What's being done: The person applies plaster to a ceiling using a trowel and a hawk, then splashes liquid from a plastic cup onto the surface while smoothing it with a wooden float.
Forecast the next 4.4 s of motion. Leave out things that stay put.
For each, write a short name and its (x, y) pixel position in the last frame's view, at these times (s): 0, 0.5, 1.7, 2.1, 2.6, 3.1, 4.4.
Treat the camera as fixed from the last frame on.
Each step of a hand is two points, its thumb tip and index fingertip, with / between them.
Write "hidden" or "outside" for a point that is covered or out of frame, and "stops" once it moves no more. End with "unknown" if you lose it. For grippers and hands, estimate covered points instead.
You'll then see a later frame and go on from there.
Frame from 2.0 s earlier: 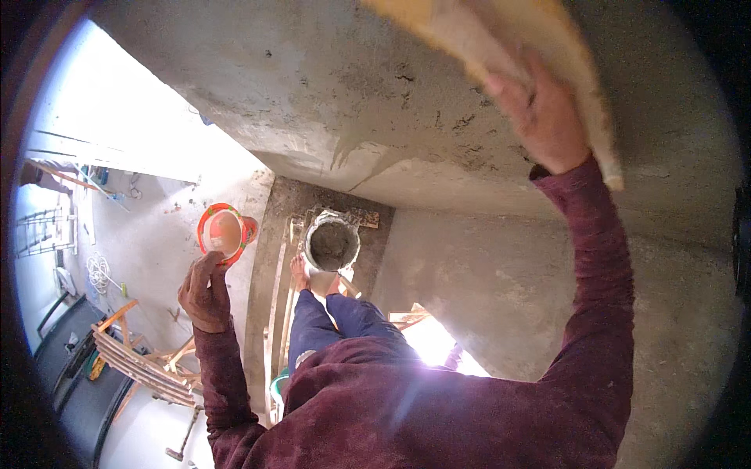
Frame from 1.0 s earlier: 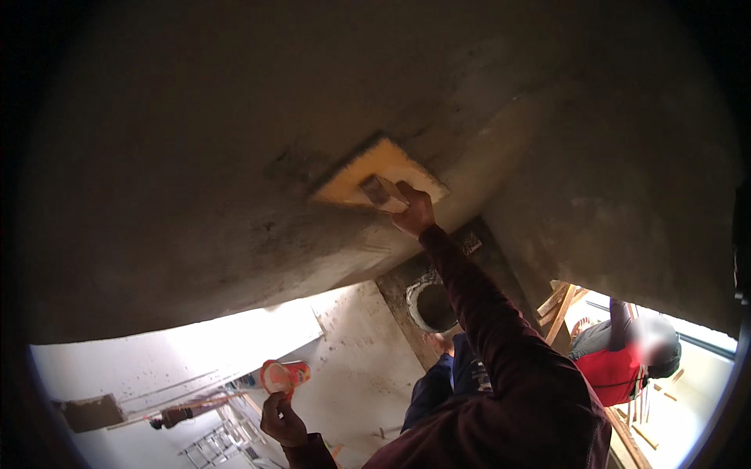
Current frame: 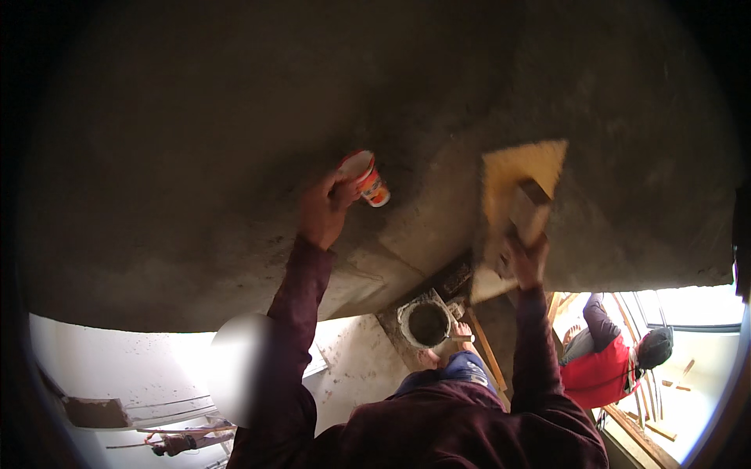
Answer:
wooden plastering float: (519, 213) (382, 129) (339, 167) (402, 198) (376, 202) (294, 191) (407, 146)
orange plastic cup: (366, 179) (325, 328) (314, 323) (313, 349) (317, 349) (312, 349) (331, 358)
left hand: (354, 182)/(351, 180) (317, 340)/(315, 340) (302, 338)/(301, 335) (303, 361)/(301, 360) (306, 363)/(306, 361) (302, 362)/(300, 360) (327, 372)/(325, 369)
right hand: (509, 235)/(512, 225) (390, 170)/(398, 151) (342, 196)/(353, 177) (397, 209)/(402, 201) (382, 224)/(391, 207) (299, 224)/(303, 198) (405, 165)/(408, 145)

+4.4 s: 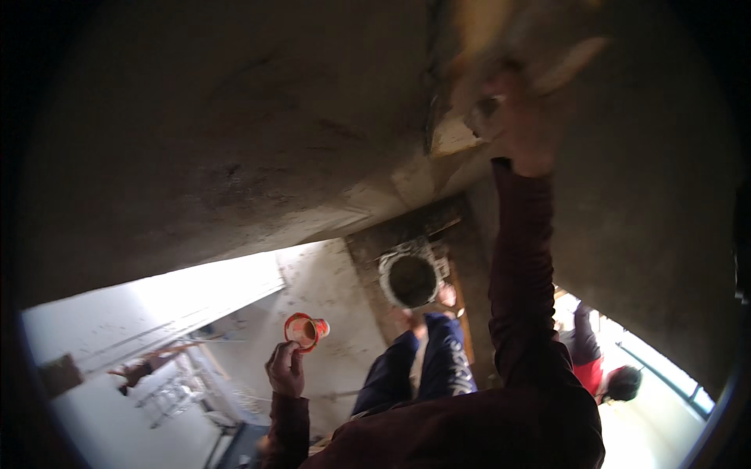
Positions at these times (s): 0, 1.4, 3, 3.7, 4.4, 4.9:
wooden plastering float: (499, 70) (459, 102) (468, 172) (529, 90) (461, 73) (370, 159)
orange plastic cup: (305, 331) (401, 250) (397, 289) (434, 292) (431, 294) (425, 308)
left hand: (300, 349)/(297, 346) (390, 262)/(390, 256) (395, 297)/(402, 290) (424, 296)/(426, 291) (426, 298)/(426, 292) (427, 307)/(429, 302)
right hand: (487, 95)/(501, 71) (476, 121)/(485, 102) (446, 155)/(465, 126) (582, 73)/(565, 56) (516, 12)/outside (356, 166)/(376, 133)

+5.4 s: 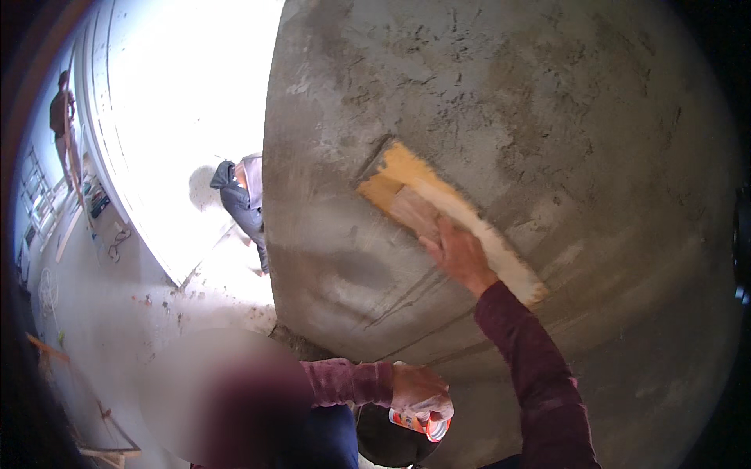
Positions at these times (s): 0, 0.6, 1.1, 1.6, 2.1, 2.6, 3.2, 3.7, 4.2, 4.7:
wooden plastering float: (448, 220) (494, 244) (595, 266) (525, 142) (548, 116) (530, 156) (468, 238) (434, 173) (567, 154) (543, 167)
orange plastic cup: (421, 421) (341, 358) (436, 85) (336, 246) (331, 329) (393, 399) (383, 413) (399, 405) (396, 409) (380, 399)
left hand: (433, 421)/(434, 417) (340, 357)/(347, 354) (455, 47)/(437, 51) (328, 224)/(328, 222) (326, 316)/(330, 313) (401, 395)/(402, 387) (393, 408)/(396, 400) (392, 412)/(395, 402) (383, 416)/(388, 406) (367, 398)/(376, 393)
right hand: (427, 240)/(438, 218) (500, 268)/(506, 262) (611, 289)/(597, 276) (512, 30)/(527, 34) (526, 127)/(541, 116) (488, 218)/(499, 198) (429, 250)/(439, 240) (400, 201)/(407, 179) (563, 76)/(570, 82) (534, 179)/(546, 172)

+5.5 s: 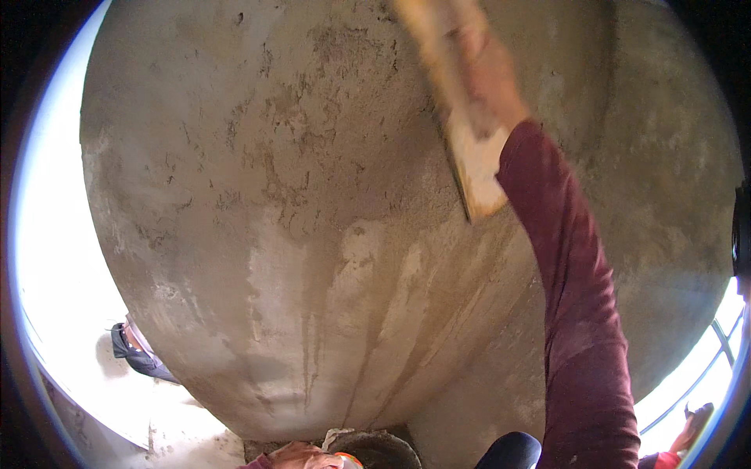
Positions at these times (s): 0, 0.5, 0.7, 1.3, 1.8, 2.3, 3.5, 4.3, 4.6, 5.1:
wooden plastering float: (460, 94) (395, 207) (475, 155) (462, 107) (396, 171) (434, 53) outside (366, 346) (332, 70) (337, 129)
orange plastic cup: (345, 462) outside outside (337, 468) (351, 463) (369, 455) (176, 355) outside hidden hidden
left hand: outside/(335, 464) outside outside outside/(325, 465) outside (354, 461)/(357, 452) (123, 364)/(130, 348) unknown
right hand: (468, 34)/(474, 38) (405, 207)/(414, 204) (492, 89)/(493, 103) (478, 63)/(483, 72) (412, 146)/(407, 154) (457, 41)/(450, 57) outside (342, 378)/(335, 354) (343, 72)/(361, 86) (348, 149)/(350, 142)

